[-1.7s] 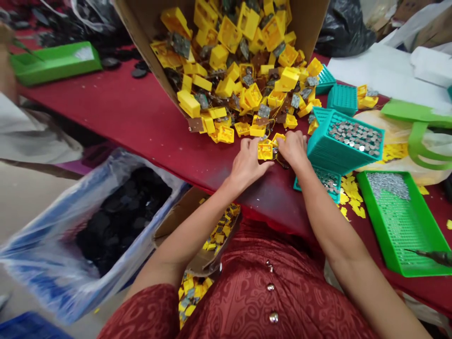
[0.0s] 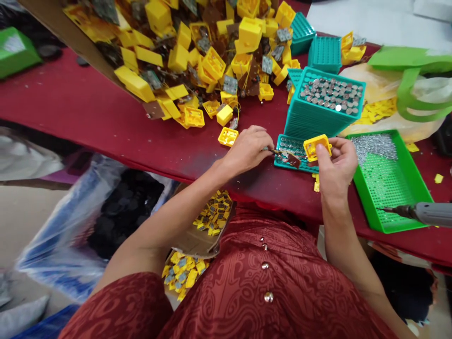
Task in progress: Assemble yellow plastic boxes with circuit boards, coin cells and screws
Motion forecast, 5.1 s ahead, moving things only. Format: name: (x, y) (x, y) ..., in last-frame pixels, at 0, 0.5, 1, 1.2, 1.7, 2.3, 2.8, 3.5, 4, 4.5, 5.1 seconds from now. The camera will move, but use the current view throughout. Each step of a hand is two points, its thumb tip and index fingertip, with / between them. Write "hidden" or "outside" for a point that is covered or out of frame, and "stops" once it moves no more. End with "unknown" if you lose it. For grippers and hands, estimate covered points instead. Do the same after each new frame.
yellow plastic box: hidden hidden (248, 138) (250, 137) (254, 141) (253, 141) (229, 156) (209, 167) (241, 196) (248, 201) (260, 189)
yellow plastic box: (317, 148) (305, 144) (256, 142) stops
small wired circuit board: hidden hidden hidden hidden hidden (264, 160) (248, 159) (228, 158) (253, 179) (263, 186) (262, 174)
left hand: (269, 150)/(272, 152) (267, 152)/(269, 151) (262, 138)/(264, 139) (262, 135)/(264, 137) (268, 140)/(271, 142) (260, 148)/(262, 139) (235, 159)/(235, 149) (218, 153)/(210, 157) (238, 184)/(249, 186) (246, 190)/(256, 195) (257, 178)/(263, 182)
right hand: (317, 144)/(327, 144) (303, 144)/(310, 140) (259, 174)/(259, 166) (272, 146)/(269, 138) (288, 144)/(283, 146) (277, 147)/(271, 145) (270, 139)/(265, 136) (235, 167)/(238, 162) (264, 164)/(261, 165) (278, 195)/(272, 192) (282, 182)/(279, 182)

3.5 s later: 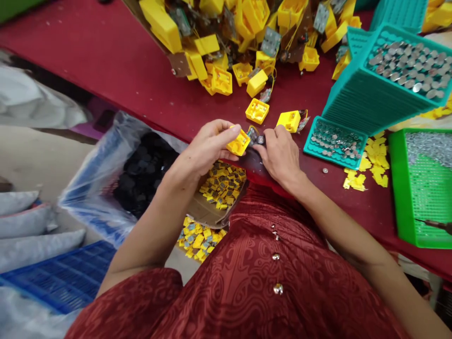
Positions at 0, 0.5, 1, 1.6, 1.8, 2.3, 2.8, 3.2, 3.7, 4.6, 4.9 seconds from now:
yellow plastic box: (238, 142) (267, 179) (270, 186) (287, 176) (298, 178) (302, 182) (305, 183) (303, 182) (304, 186) (294, 191) (278, 180)
small wired circuit board: (253, 136) (281, 164) (290, 173) (292, 160) (302, 156) (306, 162) (311, 163) (314, 166) (317, 166) (323, 171) (287, 178)
left hand: (248, 128)/(237, 132) (264, 166)/(275, 171) (270, 174)/(280, 181) (286, 164)/(290, 169) (303, 172)/(301, 165) (309, 183)/(306, 168) (312, 186)/(308, 169) (315, 189)/(310, 172) (326, 189)/(313, 174) (319, 197)/(309, 184) (293, 175)/(291, 169)
right hand: (258, 147)/(263, 142) (298, 148)/(294, 150) (303, 185)/(297, 181) (311, 172)/(307, 172) (317, 176)/(312, 175) (310, 187)/(303, 187) (315, 189)/(307, 189) (312, 190)/(307, 198) (339, 186)/(332, 184) (321, 170)/(318, 168) (297, 183)/(287, 180)

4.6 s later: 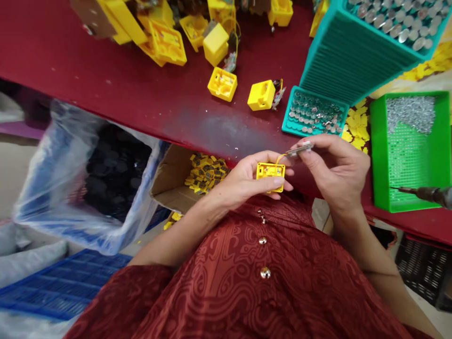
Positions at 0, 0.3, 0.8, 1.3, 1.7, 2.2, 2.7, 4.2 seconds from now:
grey electric screwdriver: (436, 196) (436, 196) (436, 196) (436, 196) (436, 196) (436, 196) (436, 196) outside
yellow plastic box: (270, 176) (253, 165) (253, 167) (258, 171) (261, 173) (262, 171) (263, 170) (308, 164)
small wired circuit board: (299, 150) (261, 163) (256, 186) (258, 170) (262, 174) (263, 172) (262, 170) (308, 164)
left hand: (295, 181)/(287, 166) (268, 159)/(267, 152) (262, 173)/(266, 151) (261, 181)/(267, 156) (272, 186)/(270, 156) (271, 179)/(271, 153) (272, 174)/(271, 151) (321, 166)/(310, 148)
right hand: (297, 149)/(294, 148) (272, 167)/(260, 165) (265, 186)/(253, 185) (267, 165)/(262, 171) (268, 170)/(265, 178) (270, 166)/(265, 172) (269, 168)/(260, 169) outside

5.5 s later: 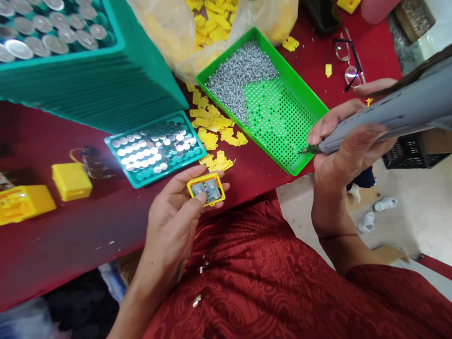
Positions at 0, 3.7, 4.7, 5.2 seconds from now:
grey electric screwdriver: (388, 111) (235, 203) (180, 213) (180, 213)
yellow plastic box: (206, 190) (221, 197) (113, 222) (92, 250)
small wired circuit board: (207, 190) (221, 197) (113, 222) hidden
silver coin cell: hidden (153, 198) (153, 198) (176, 183)
left hand: (218, 185)/(206, 169) (222, 202)/(224, 177) (111, 219)/(109, 197) (58, 257)/(105, 207)

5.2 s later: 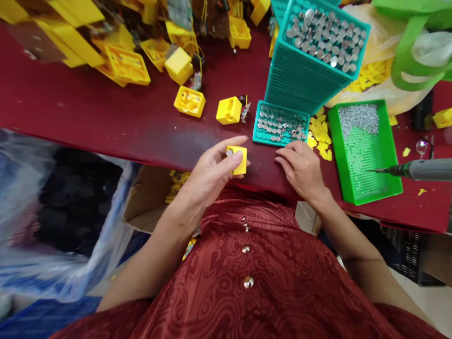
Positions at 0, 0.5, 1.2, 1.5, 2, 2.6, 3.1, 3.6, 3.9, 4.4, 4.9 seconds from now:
yellow plastic box: (237, 160) (248, 149) (258, 156) (256, 155) (259, 153) (260, 154) (245, 157) (247, 155) (252, 153) (256, 152) (263, 162)
silver coin cell: (277, 154) (307, 136) (264, 150) hidden hidden hidden hidden hidden hidden hidden hidden
silver coin cell: hidden hidden hidden hidden hidden hidden hidden (278, 137) (264, 149) (260, 152) hidden
left hand: (251, 152)/(247, 140) (251, 136)/(252, 134) (263, 152)/(263, 140) (263, 154)/(261, 141) (263, 148)/(262, 140) (267, 154)/(264, 140) (252, 148)/(251, 143) (252, 150)/(251, 143) (261, 155)/(254, 139) (264, 158)/(258, 138) (268, 169)/(267, 149)
right hand: (277, 153)/(274, 154) (308, 134)/(304, 135) (265, 151)/(261, 155) (262, 151)/(257, 155) (268, 147)/(263, 150) (259, 151)/(264, 156) (303, 130)/(303, 133) (278, 136)/(275, 144) (268, 145)/(266, 149) (264, 152)/(263, 159) (263, 162)/(278, 159)

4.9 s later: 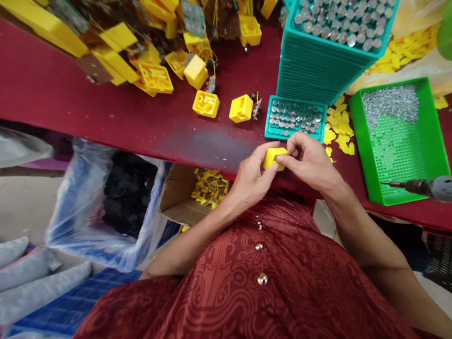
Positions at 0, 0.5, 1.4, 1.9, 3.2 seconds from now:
left hand: (280, 165)/(279, 145) (279, 150)/(278, 140) (284, 158)/(282, 150) (282, 153)/(279, 146) (286, 157)/(281, 147)
right hand: (275, 158)/(290, 154) (294, 151)/(301, 152) (288, 152)/(289, 159) (329, 153)/(324, 155) (314, 152)/(308, 152)

